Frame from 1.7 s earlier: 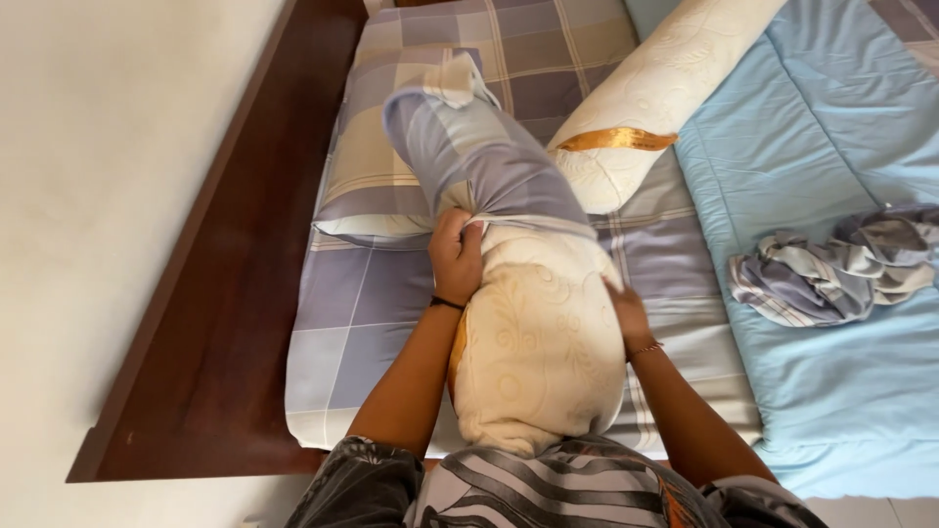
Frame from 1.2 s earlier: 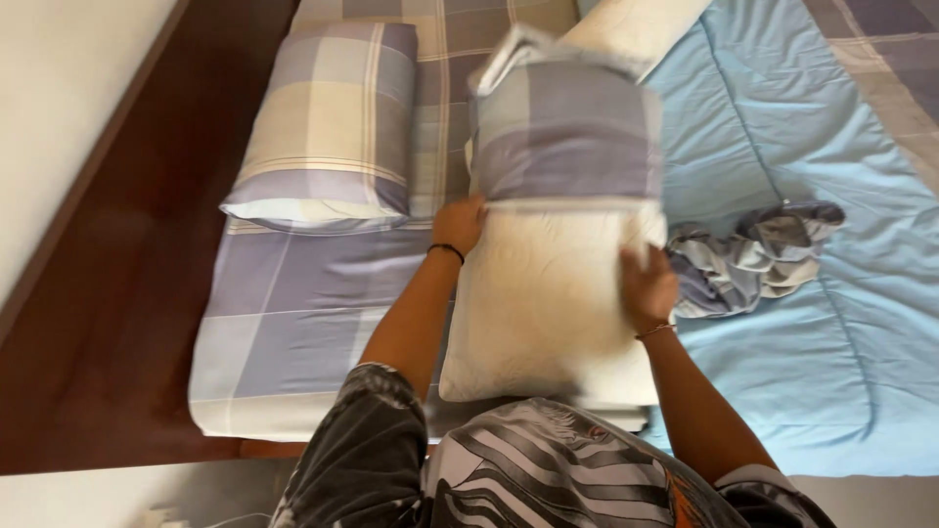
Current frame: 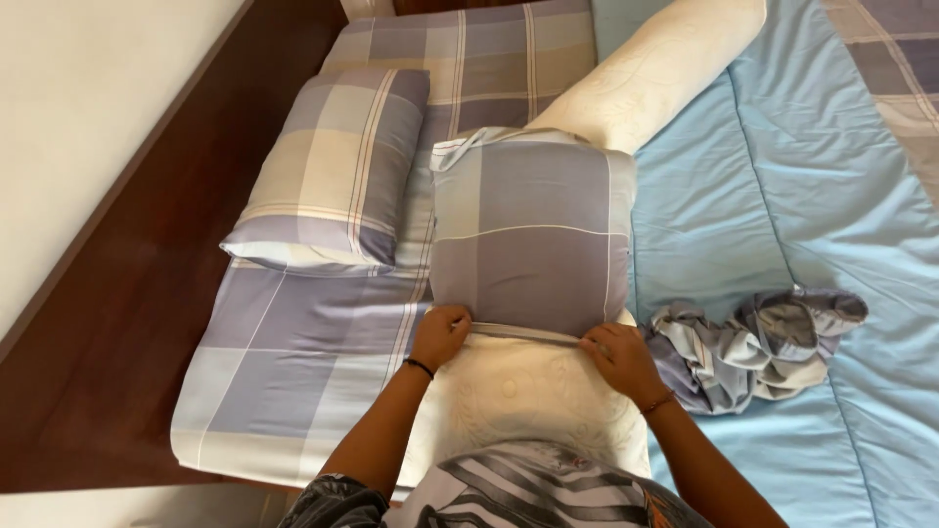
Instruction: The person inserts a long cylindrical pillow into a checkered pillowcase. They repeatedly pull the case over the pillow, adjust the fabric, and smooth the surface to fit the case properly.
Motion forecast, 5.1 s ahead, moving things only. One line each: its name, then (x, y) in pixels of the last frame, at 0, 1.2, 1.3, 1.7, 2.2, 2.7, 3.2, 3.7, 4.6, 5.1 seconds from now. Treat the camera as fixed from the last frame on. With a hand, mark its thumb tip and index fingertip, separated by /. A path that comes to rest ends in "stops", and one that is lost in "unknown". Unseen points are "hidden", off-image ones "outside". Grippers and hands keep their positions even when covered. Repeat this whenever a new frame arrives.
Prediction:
cream quilted pillow: (525, 393) (531, 389) (526, 382) (519, 379) (511, 367) (514, 369) (513, 388) (525, 392) (527, 389) (524, 356)
purple and beige checkered pillowcase: (531, 235) (536, 249) (535, 247) (533, 246) (535, 227) (524, 231) (526, 236) (521, 236) (532, 220) (521, 195)
left hand: (465, 317)/(464, 318) (489, 255)/(477, 225) (486, 258)/(476, 229) (486, 259)/(478, 234) (468, 245)/(470, 231) (451, 271)/(452, 273) (445, 271)/(447, 272) (441, 269)/(444, 268) (464, 278)/(459, 271) (465, 291)/(455, 276)
right hand: (583, 340)/(589, 337) (519, 236)/(520, 201) (524, 236)/(520, 211) (531, 230)/(533, 233) (534, 265)/(537, 270) (551, 250)/(549, 241) (584, 289)/(588, 296) (609, 250)/(609, 248) (591, 289)/(591, 279) (593, 304)/(599, 298)

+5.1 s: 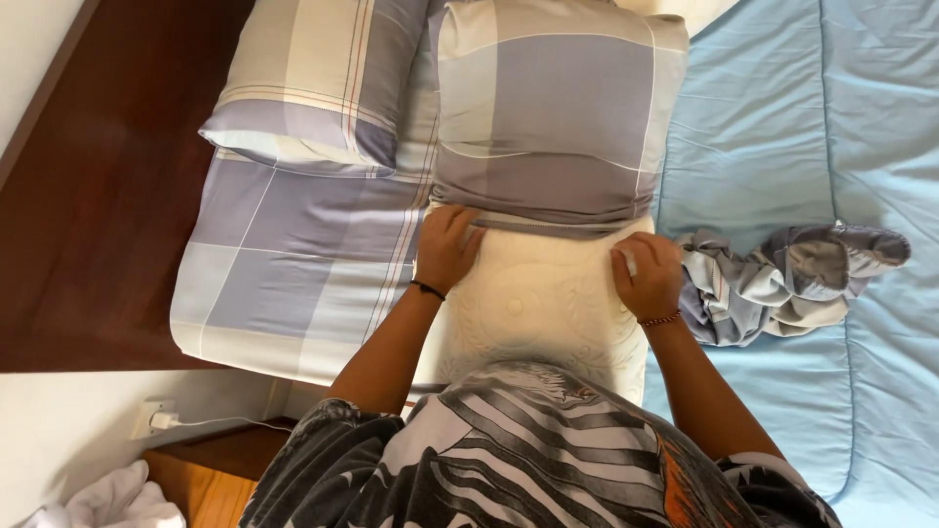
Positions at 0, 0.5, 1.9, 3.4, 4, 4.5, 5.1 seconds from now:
cream quilted pillow: (540, 299) (536, 291) (521, 314) (559, 327) (557, 332) (562, 349) (535, 326)
purple and beige checkered pillowcase: (550, 117) (545, 118) (509, 122) (595, 143) (583, 152) (562, 181) (509, 167)
left hand: (480, 227)/(470, 210) (487, 217)/(484, 211) (472, 256)/(467, 241) (488, 259)/(476, 255) (499, 262)/(501, 261) (486, 322)/(473, 330) (462, 146)/(462, 130)
right hand: (619, 247)/(626, 241) (587, 222)/(590, 216) (580, 294)/(581, 289) (565, 251)/(573, 264) (636, 254)/(637, 248) (631, 350)/(644, 351) (614, 153)/(611, 145)

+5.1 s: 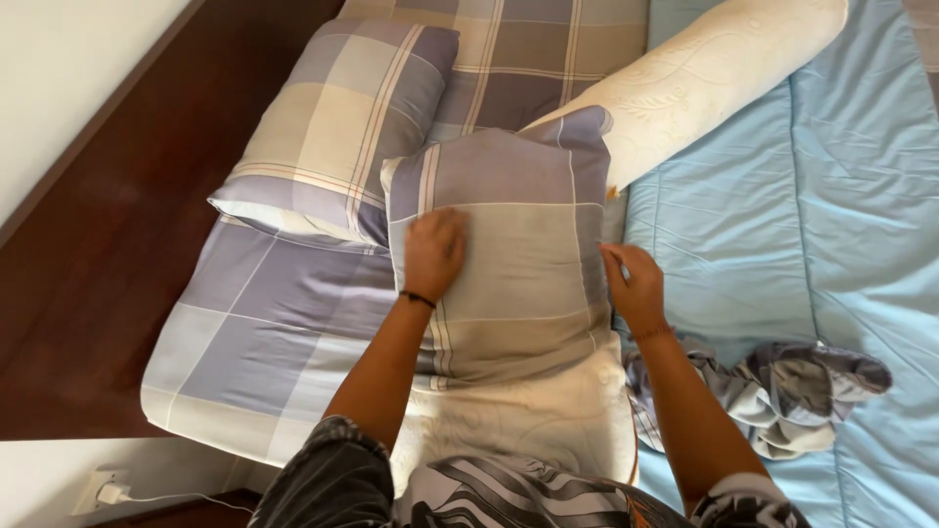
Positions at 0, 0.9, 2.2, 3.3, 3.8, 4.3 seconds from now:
cream quilted pillow: (521, 419) (516, 420) (506, 419) (510, 433) (503, 433) (499, 413)
purple and beige checkered pillowcase: (506, 257) (515, 258) (512, 265) (489, 263) (516, 269) (491, 240)
left hand: (463, 233)/(465, 218) (417, 226)/(419, 227) (398, 210)/(404, 222) (445, 279)/(435, 261) (437, 278)/(438, 270) (446, 270)/(445, 266)
right hand: (607, 254)/(604, 247) (595, 269)/(594, 269) (523, 308)/(522, 277) (584, 238)/(581, 223) (597, 338)/(597, 339) (551, 271)/(553, 260)

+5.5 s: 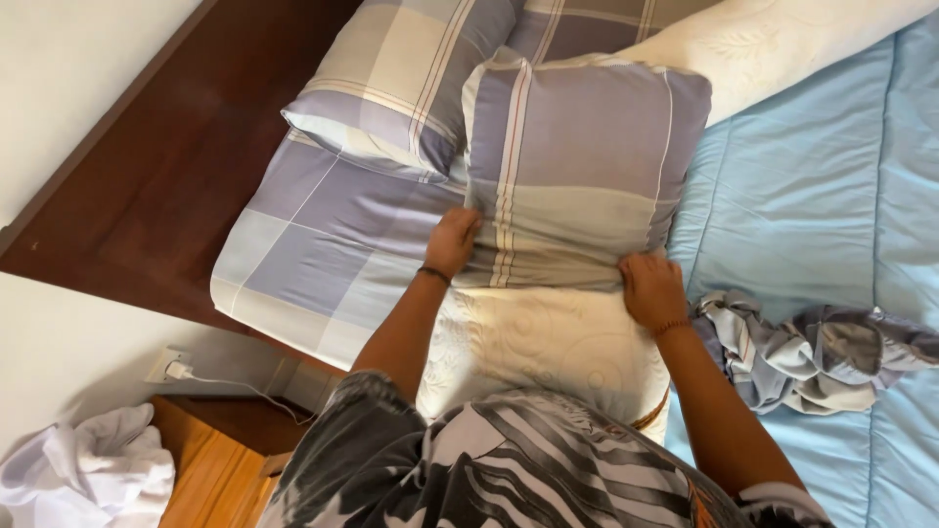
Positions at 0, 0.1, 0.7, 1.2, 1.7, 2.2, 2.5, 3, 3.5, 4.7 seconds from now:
cream quilted pillow: (543, 345) (544, 342) (545, 354) (541, 330) (549, 311) (542, 295) (540, 293) (536, 307) (532, 333) (564, 337)
purple and beige checkered pillowcase: (575, 173) (575, 173) (621, 198) (615, 192) (618, 179) (614, 152) (614, 150) (607, 158) (588, 177) (586, 183)
left hand: (477, 222)/(478, 219) (461, 257)/(467, 253) (506, 247)/(510, 245) (527, 88)/(530, 82) (516, 118)/(516, 124) (516, 132)/(521, 126) (517, 109)/(523, 112) (504, 173)/(516, 159) (493, 131)/(489, 114) (486, 177)/(489, 164)
right hand: (624, 265)/(625, 267) (634, 286)/(633, 285) (657, 302)/(657, 304) (604, 182)/(620, 147) (595, 176)/(607, 140) (559, 111)/(567, 86) (538, 147)/(533, 148) (545, 136)/(550, 113) (643, 188)/(643, 185) (668, 257)/(672, 261)

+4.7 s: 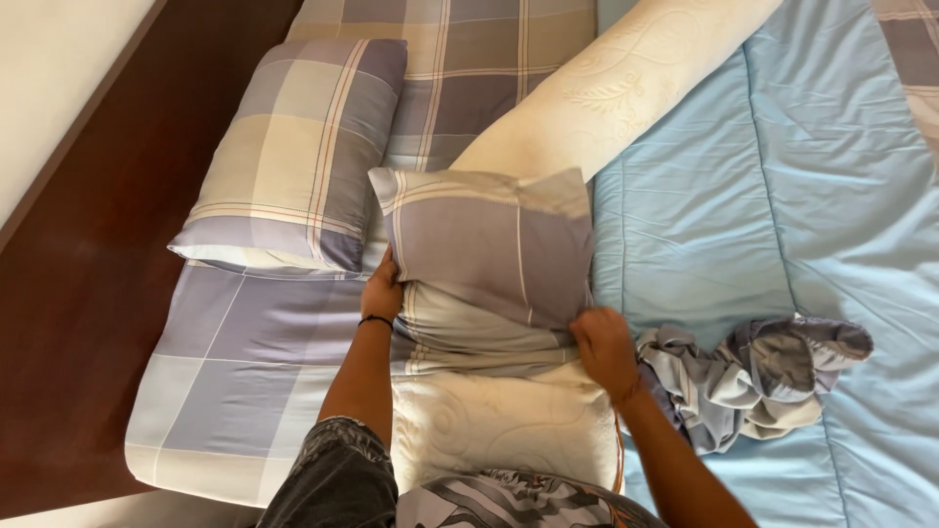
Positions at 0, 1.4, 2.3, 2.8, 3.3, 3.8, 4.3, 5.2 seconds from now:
cream quilted pillow: (506, 422) (536, 419) (529, 413) (535, 410) (534, 406) (518, 421) (521, 414) (509, 479)
purple and beige checkered pillowcase: (490, 267) (491, 255) (495, 250) (493, 245) (502, 244) (502, 250) (499, 247) (525, 256)
left hand: (402, 278)/(401, 265) (585, 201)/(589, 179) (580, 266)/(579, 260) (560, 240)/(570, 230) (572, 255)/(584, 237) (479, 264)/(480, 260) (476, 312)/(457, 284) (466, 301)/(468, 275)
right hand: (576, 323)/(582, 326) (606, 212)/(599, 208) (588, 240)/(589, 244) (589, 252)/(592, 224) (599, 283)/(597, 279) (567, 267)/(568, 265) (604, 326)/(605, 317) (450, 408)/(482, 351)

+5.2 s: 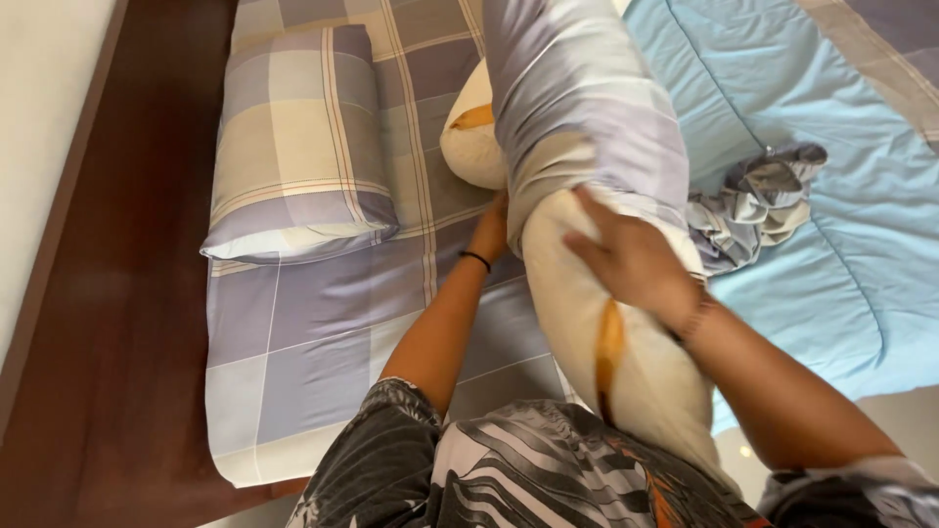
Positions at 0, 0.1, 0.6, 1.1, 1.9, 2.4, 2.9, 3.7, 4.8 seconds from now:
cream quilted pillow: (616, 330) (614, 318) (575, 352) (566, 310) (596, 311) (590, 315) (586, 304) (580, 312) (592, 322)
purple and beige checkered pillowcase: (587, 117) (578, 145) (565, 187) (567, 150) (577, 167) (583, 172) (563, 163) (572, 173) (562, 187)
left hand: (521, 202)/(514, 181) (494, 186)/(483, 167) (525, 270)/(512, 234) (499, 206)/(499, 197) (496, 105)/(493, 112) (498, 192)/(498, 193) (454, 116)/(452, 115) (470, 210)/(471, 202) (530, 202)/(496, 160)
right hand: (571, 242)/(585, 188) (520, 264)/(524, 225) (573, 269)/(556, 246) (611, 239)/(611, 241) (602, 86)/(602, 89) (610, 185)/(610, 185) (582, 157)/(588, 154) (557, 178)/(558, 163) (647, 147)/(648, 145)

